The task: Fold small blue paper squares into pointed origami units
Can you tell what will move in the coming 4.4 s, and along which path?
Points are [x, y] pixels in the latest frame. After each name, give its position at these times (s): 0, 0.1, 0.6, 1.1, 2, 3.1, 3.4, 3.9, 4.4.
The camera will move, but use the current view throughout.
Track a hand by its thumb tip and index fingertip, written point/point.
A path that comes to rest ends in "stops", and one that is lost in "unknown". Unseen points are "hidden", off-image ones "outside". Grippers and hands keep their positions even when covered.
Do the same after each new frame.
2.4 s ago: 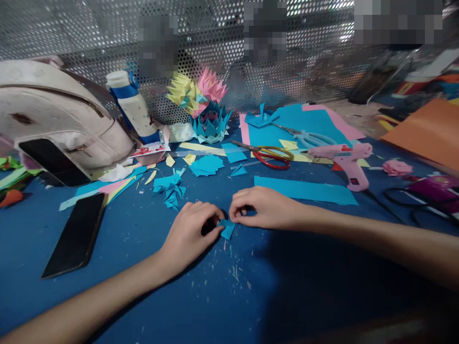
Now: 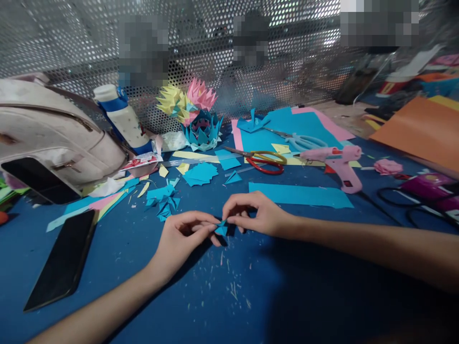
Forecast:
small blue folded paper: [222, 229] [223, 228] [220, 227] [224, 238] [223, 241] [223, 241] [223, 240] [224, 242] [225, 238]
left hand: [218, 223]/[220, 225] [219, 225]/[220, 225] [217, 227]/[220, 225] [219, 241]/[220, 248] [216, 254]/[224, 251] [213, 250]/[221, 244] [212, 249]/[221, 244] [212, 248]/[220, 244] [214, 253]/[223, 242]
right hand: [226, 222]/[225, 221] [227, 221]/[226, 221] [229, 224]/[227, 223] [231, 240]/[228, 237] [227, 244]/[227, 235] [226, 235]/[228, 237] [224, 234]/[222, 234] [225, 243]/[233, 238] [233, 248]/[244, 251]

